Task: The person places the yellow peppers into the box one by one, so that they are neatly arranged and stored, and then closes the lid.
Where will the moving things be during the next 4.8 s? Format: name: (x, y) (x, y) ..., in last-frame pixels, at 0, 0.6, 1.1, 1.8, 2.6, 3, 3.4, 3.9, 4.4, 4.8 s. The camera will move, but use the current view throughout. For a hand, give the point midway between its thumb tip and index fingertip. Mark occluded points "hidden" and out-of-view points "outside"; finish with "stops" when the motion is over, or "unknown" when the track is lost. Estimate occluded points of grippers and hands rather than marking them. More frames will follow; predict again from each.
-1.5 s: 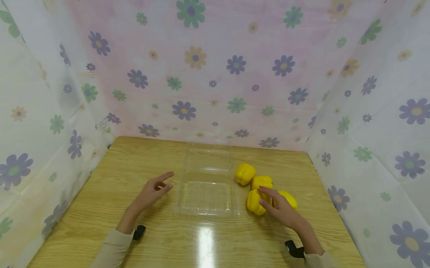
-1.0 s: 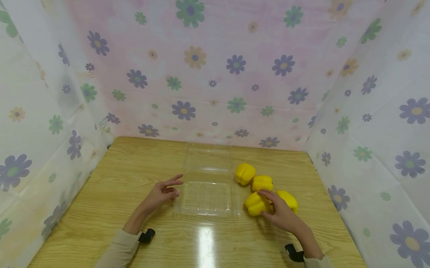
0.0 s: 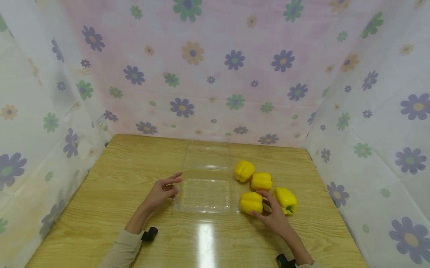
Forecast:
yellow bell pepper: (251, 203) (252, 203) (252, 203) (252, 203) (254, 205) (253, 204) (253, 204) (255, 203) (250, 201) (238, 204)
right hand: (258, 202) (259, 204) (259, 205) (259, 205) (262, 205) (261, 204) (262, 204) (263, 203) (259, 203) (248, 206)

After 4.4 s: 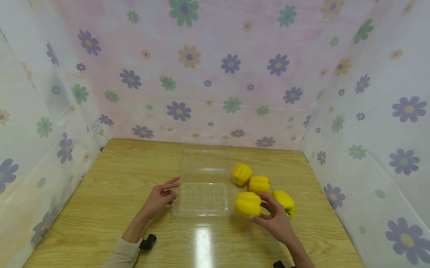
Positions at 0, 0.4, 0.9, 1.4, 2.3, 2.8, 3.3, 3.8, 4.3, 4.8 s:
yellow bell pepper: (247, 204) (235, 207) (230, 207) (228, 204) (220, 201) (212, 199) (205, 198) (198, 193) (195, 192) (193, 188)
right hand: (256, 206) (245, 209) (240, 208) (238, 205) (230, 202) (220, 201) (212, 198) (205, 194) (201, 192) (199, 188)

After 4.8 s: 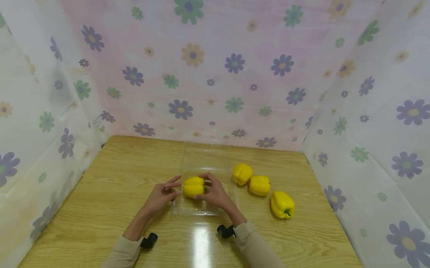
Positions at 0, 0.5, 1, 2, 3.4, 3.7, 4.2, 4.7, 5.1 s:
right hand: (200, 187) (198, 185) (197, 183) (198, 182) (237, 191) (248, 198) (278, 206) (291, 203) (293, 201)

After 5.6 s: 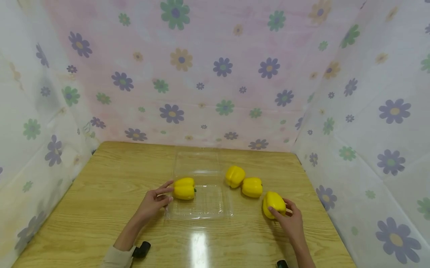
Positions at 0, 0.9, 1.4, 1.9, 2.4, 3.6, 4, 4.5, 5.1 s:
yellow bell pepper: (274, 205) (273, 203) (273, 202) (274, 202) (276, 202) (267, 198) (257, 201) (245, 202) (239, 201)
right hand: (280, 203) (284, 202) (285, 202) (283, 202) (286, 202) (277, 203) (267, 204) (255, 203) (249, 202)

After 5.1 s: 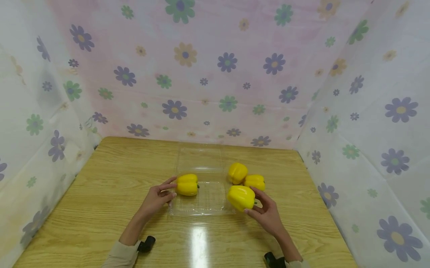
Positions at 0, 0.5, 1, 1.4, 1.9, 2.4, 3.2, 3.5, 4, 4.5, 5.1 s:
yellow bell pepper: (241, 198) (236, 196) (227, 193) (222, 192) (218, 189) (214, 189) (211, 191) (210, 191) (210, 190) (210, 188) (210, 185)
right hand: (252, 199) (246, 197) (237, 195) (232, 193) (226, 190) (222, 188) (219, 190) (218, 189) (217, 187) (217, 184) (219, 182)

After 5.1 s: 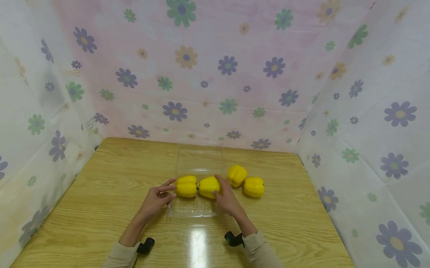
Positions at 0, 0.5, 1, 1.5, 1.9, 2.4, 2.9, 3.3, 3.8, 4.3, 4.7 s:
right hand: (218, 184) (217, 184) (217, 184) (219, 188) (227, 187) (245, 186) (262, 184) (266, 181) (261, 182) stops

